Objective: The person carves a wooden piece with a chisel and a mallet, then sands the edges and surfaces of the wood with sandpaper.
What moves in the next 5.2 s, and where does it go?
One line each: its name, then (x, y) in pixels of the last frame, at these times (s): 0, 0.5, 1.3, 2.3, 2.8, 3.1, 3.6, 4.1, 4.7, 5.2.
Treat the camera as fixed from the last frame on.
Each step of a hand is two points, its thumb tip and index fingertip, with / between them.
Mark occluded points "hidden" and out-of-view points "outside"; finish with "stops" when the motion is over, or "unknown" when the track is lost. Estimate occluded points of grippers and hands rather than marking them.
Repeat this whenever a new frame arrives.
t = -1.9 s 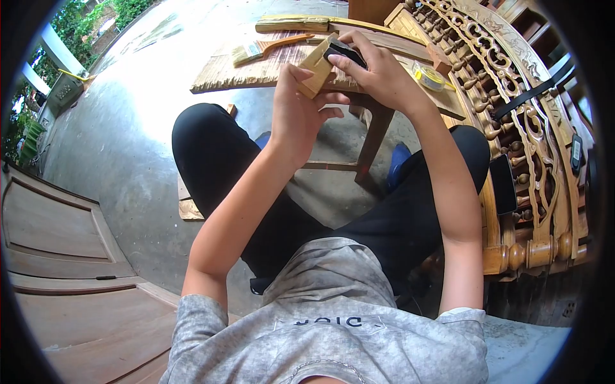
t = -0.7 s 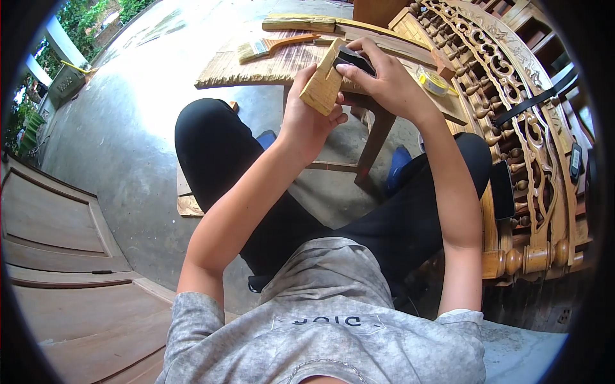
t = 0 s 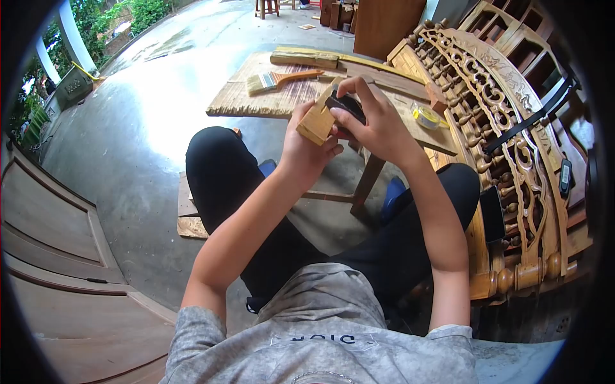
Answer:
folded black sandpaper: (346, 107) (346, 96) (341, 95) (343, 99) (342, 96) (334, 90) (340, 96) (348, 99) stops
left hand: (309, 103)/(330, 111) (310, 102)/(327, 105) (312, 103)/(331, 109) (314, 103)/(329, 113) (312, 102)/(328, 110) (307, 100)/(325, 107) (306, 104)/(326, 115) (307, 105)/(331, 121) stops
right hand: (339, 113)/(347, 94) (345, 107)/(346, 94) (345, 113)/(341, 98) (349, 124)/(336, 109) (348, 122)/(337, 107) (345, 115)/(328, 104) (347, 125)/(333, 111) (350, 130)/(339, 116) stops

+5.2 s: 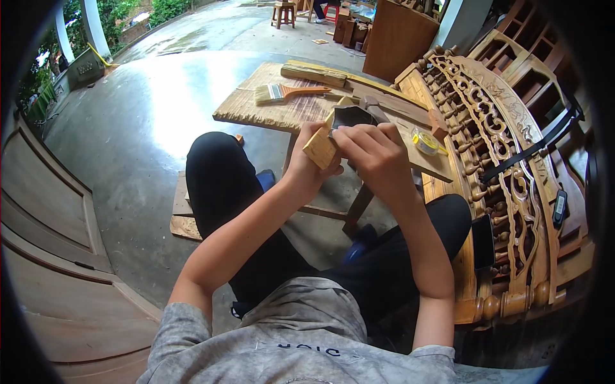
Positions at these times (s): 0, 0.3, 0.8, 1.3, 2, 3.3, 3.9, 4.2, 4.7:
folded black sandpaper: (353, 118) (354, 118) (359, 115) (352, 117) (352, 116) (359, 115) (361, 110) (364, 108) (365, 101)
left hand: (316, 122)/(332, 143) (317, 121)/(333, 141) (319, 123)/(337, 141) (316, 123)/(333, 143) (316, 123)/(335, 138) (318, 124)/(340, 139) (319, 126)/(343, 136) (321, 125)/(347, 136) (324, 128)/(347, 140)
right hand: (351, 150)/(343, 135) (350, 151)/(343, 137) (353, 147)/(347, 133) (348, 150)/(341, 136) (344, 150)/(340, 136) (348, 146)/(347, 131) (357, 136)/(351, 124) (362, 133)/(353, 121) (363, 125)/(355, 114)

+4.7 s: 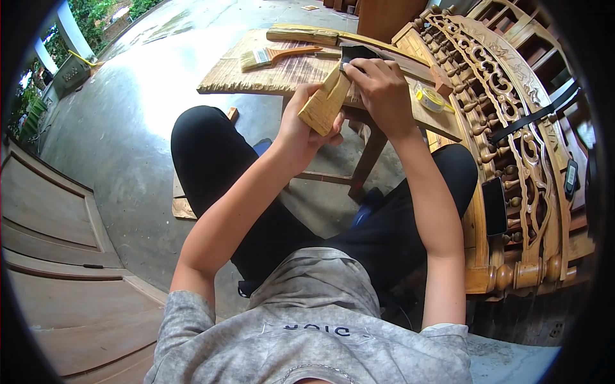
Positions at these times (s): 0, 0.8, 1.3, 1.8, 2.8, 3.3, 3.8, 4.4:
light wooden piece: (328, 99) (327, 98) (329, 99) (306, 73) (293, 75) (300, 84) (304, 84) (306, 84)
folded black sandpaper: (359, 54) (362, 60) (363, 55) (361, 57) (352, 65) (352, 60) stops
left hand: (315, 84)/(343, 96) (314, 81)/(342, 95) (318, 84)/(341, 98) (298, 70)/(324, 81) (307, 68)/(299, 58) (280, 58)/(254, 38) (288, 71)/(275, 58) (288, 73)/(277, 59)
right hand: (360, 79)/(350, 68) (361, 87)/(351, 76) (361, 80)/(353, 70) (361, 84)/(352, 72) (351, 89)/(346, 79) (349, 90)/(339, 76) stops

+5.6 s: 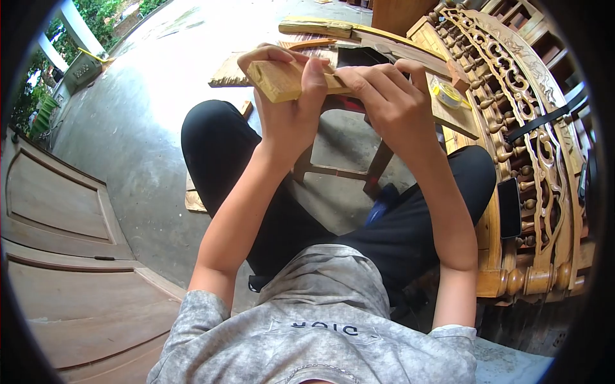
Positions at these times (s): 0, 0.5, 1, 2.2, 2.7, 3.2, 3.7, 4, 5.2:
light wooden piece: (296, 80) (312, 96) (318, 103) (326, 99) (335, 99) (334, 96) (340, 94) (341, 89) (328, 99)
folded black sandpaper: (360, 58) (374, 64) (380, 65) (383, 64) (380, 64) (379, 63) (389, 63) (390, 62) (378, 68)
left hand: (316, 65)/(288, 57) (358, 92)/(301, 68) (368, 107)/(309, 74) (365, 93)/(321, 69) (359, 125)/(338, 80) (354, 120)/(329, 68) (354, 112)/(334, 71) (352, 103)/(336, 66) (343, 109)/(334, 68)
right hand: (358, 91)/(347, 73) (365, 101)/(357, 82) (372, 97)/(364, 81) (375, 101)/(371, 83) (377, 105)/(368, 82) (376, 104)/(370, 80) (377, 106)/(373, 80) (386, 100)/(376, 78) (380, 107)/(369, 85)

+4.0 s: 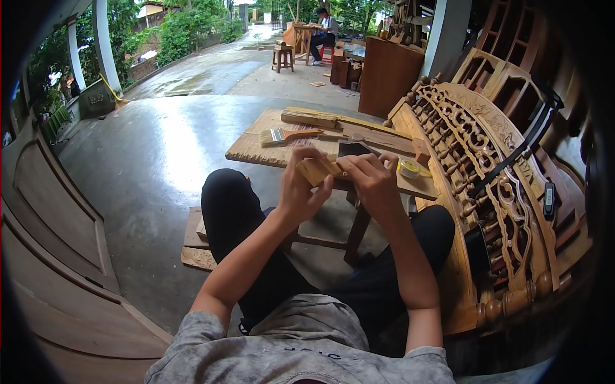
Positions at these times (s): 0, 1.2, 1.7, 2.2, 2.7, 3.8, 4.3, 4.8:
light wooden piece: (320, 169) (312, 175) (319, 173) (313, 175) (313, 157) (321, 153) (322, 154) (320, 149)
folded black sandpaper: (353, 150) (344, 155) (354, 152) (342, 157) (352, 150) hidden (365, 111) (357, 114)
left hand: (327, 178)/(318, 155) (321, 181)/(316, 156) (323, 182)/(319, 157) (323, 182)/(318, 158) (312, 169)/(306, 142) (339, 100)/(344, 110) (337, 108)/(338, 111) unknown
right hand: (350, 176)/(343, 161) (345, 180)/(337, 166) (351, 176)/(340, 164) (342, 183)/(333, 168) (353, 171)/(344, 158) (363, 106)/(358, 102) (377, 120)/(370, 115) unknown

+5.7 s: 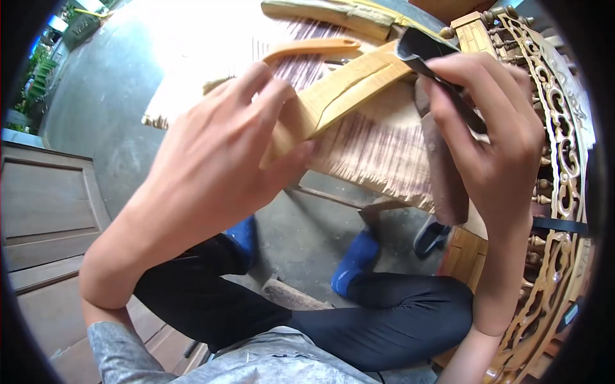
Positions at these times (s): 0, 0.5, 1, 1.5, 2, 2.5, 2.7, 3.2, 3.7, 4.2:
light wooden piece: (336, 93) (272, 151) (265, 160) (273, 169) (272, 175) (264, 179) (263, 178) (272, 173) (272, 175) (274, 168)
folded black sandpaper: (432, 65) (323, 137) (307, 145) (301, 157) (315, 149) (294, 162) (290, 162) (320, 139) (312, 149) (279, 173)
left hand: (300, 146)/(284, 100) (258, 195)/(235, 139) (252, 205)/(243, 141) (265, 218)/(258, 148) (260, 221)/(254, 151) (256, 226)/(248, 152) (257, 228)/(246, 155) (255, 223)/(243, 154) (255, 228)/(246, 158) (253, 227)/(241, 155)
right hand: (443, 87)/(438, 67) (335, 159)/(337, 132) (322, 191)/(285, 169) (324, 202)/(293, 181) (327, 203)/(302, 178) (320, 206)/(289, 182) (318, 208)/(285, 183) (335, 194)/(303, 164) (314, 197)/(289, 173) (299, 211)/(278, 191)

